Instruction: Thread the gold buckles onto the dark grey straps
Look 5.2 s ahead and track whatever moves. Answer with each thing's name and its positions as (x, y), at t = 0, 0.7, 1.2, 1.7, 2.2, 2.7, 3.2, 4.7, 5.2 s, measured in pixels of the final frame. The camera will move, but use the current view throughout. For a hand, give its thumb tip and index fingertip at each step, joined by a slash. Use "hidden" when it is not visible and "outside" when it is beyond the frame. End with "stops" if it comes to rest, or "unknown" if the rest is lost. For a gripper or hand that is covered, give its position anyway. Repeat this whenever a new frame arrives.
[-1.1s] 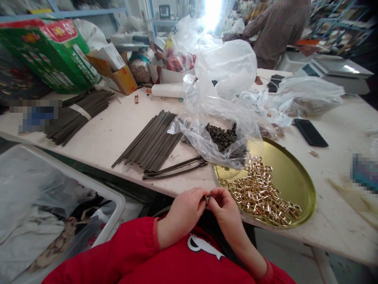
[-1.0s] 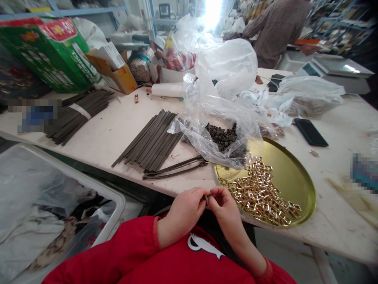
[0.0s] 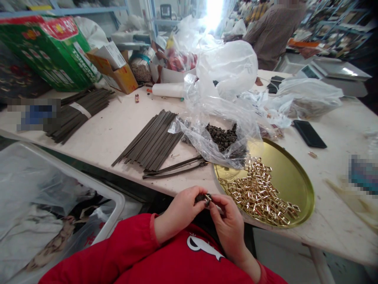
dark grey strap: (201, 197) (199, 199) (203, 204) (205, 202) (204, 204) (207, 205) (210, 196) stops
left hand: (204, 203)/(208, 195) (202, 204)/(208, 198) (208, 208)/(208, 208) (204, 204)/(204, 213) (204, 206)/(207, 215) (209, 207)/(211, 217) (209, 203)/(209, 200) (203, 198)/(205, 201) (206, 201)/(204, 202)
right hand: (212, 205)/(211, 200) (212, 207)/(210, 203) (216, 201)/(216, 197) (213, 202)/(207, 198) (212, 202)/(208, 202) (213, 203)/(210, 201) (219, 195)/(218, 194) (210, 201)/(211, 196) (211, 202)/(213, 200)

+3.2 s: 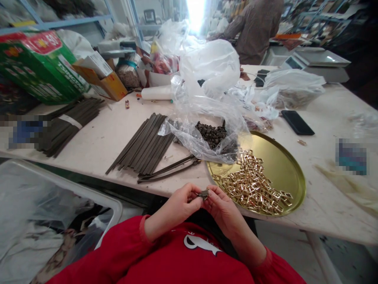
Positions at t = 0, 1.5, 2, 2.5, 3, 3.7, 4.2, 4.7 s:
dark grey strap: (202, 194) (200, 195) (201, 196) (201, 195) (203, 189) (193, 172) (193, 160) (195, 167)
gold buckle: (206, 194) (203, 194) (203, 195) (202, 193) (203, 187) (194, 171) (191, 160) (194, 167)
small dark keeper loop: hidden hidden hidden hidden hidden hidden (202, 161) (202, 170)
left hand: (201, 200)/(202, 197) (196, 197)/(198, 199) (198, 199)/(198, 200) (199, 197)/(198, 199) (201, 189)/(202, 192) (192, 172)/(194, 177) (190, 163)/(190, 168) (192, 169)/(192, 173)
right hand: (210, 192)/(209, 191) (201, 199)/(203, 194) (204, 199)/(205, 197) (205, 200)/(204, 198) (206, 195)/(204, 193) (215, 139)/(212, 139) (204, 160)/(201, 157) (205, 168)/(202, 164)

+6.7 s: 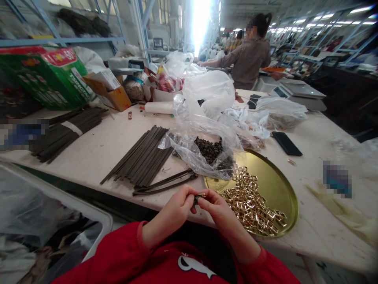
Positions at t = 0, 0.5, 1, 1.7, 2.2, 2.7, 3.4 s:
dark grey strap: (195, 200) (189, 203) (193, 211) (193, 222) (192, 220) (194, 224) (192, 238)
gold buckle: (201, 195) (198, 202) (201, 208) (203, 217) (207, 216) (205, 224) (201, 239)
small dark keeper loop: (196, 201) (194, 203) (196, 211) (194, 222) (195, 220) (195, 224) (192, 238)
left hand: (194, 195)/(198, 197) (196, 207)/(194, 202) (188, 214)/(193, 211) (190, 226)/(190, 225) (191, 221)/(192, 220) (193, 225)/(192, 224) (191, 243)/(187, 259)
right hand: (199, 200)/(199, 200) (199, 205)/(201, 203) (201, 209)/(202, 204) (195, 221)/(198, 219) (199, 216)/(201, 220) (199, 222)/(198, 222) (195, 240)/(188, 231)

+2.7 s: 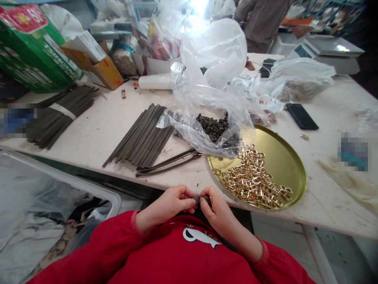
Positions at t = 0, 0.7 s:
dark grey strap: (197, 200) (195, 213)
gold buckle: (208, 200) (205, 214)
small dark keeper loop: (198, 200) (196, 213)
left hand: (196, 202)/(195, 201) (194, 218)/(190, 231)
right hand: (202, 199)/(201, 199) (198, 215)/(191, 207)

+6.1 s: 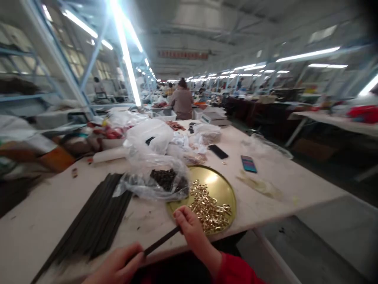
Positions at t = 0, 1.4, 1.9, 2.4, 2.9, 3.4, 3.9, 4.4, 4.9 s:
dark grey strap: (162, 241) (165, 205) (169, 212) (169, 216) (168, 220) (167, 220) (168, 223) (169, 227) (160, 233)
left hand: (147, 261)/(141, 276) (165, 206)/(169, 205) (169, 215)/(174, 214) (168, 220)/(170, 218) (167, 223)/(168, 224) (166, 222)/(167, 222) (165, 231)/(169, 229) (163, 236)/(169, 232) (155, 240)/(161, 237)
right hand: (175, 216)/(172, 221) (178, 186)/(178, 188) (177, 195)/(178, 201) (173, 205)/(178, 216) (171, 210)/(177, 221) (167, 220)/(168, 223) (171, 229)/(172, 233) (172, 231)/(172, 237) (171, 250)/(177, 262)

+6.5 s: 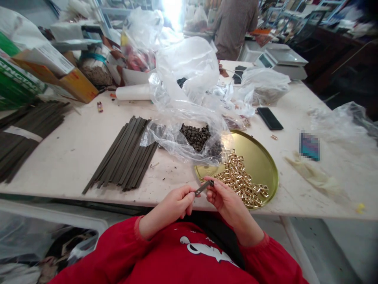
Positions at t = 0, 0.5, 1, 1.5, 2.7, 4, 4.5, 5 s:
dark grey strap: (201, 189) (202, 186) (201, 192) (200, 178) (200, 176) (196, 177) (198, 178) (194, 178)
small dark keeper loop: (211, 183) (210, 184) (204, 191) (196, 181) (195, 182) (192, 182) (194, 183) (191, 183)
left hand: (194, 195)/(198, 200) (196, 191)/(197, 199) (198, 197)/(199, 202) (197, 182)/(197, 187) (203, 186)/(201, 189) (199, 186)/(196, 192) (199, 187)/(198, 189) (198, 187)/(196, 192)
right hand: (214, 182)/(207, 179) (213, 182)/(208, 178) (206, 192)/(207, 183) (210, 183)/(210, 172) (205, 186)/(207, 185) (205, 186)/(203, 187) (204, 188)/(204, 183) (203, 187)/(199, 184)

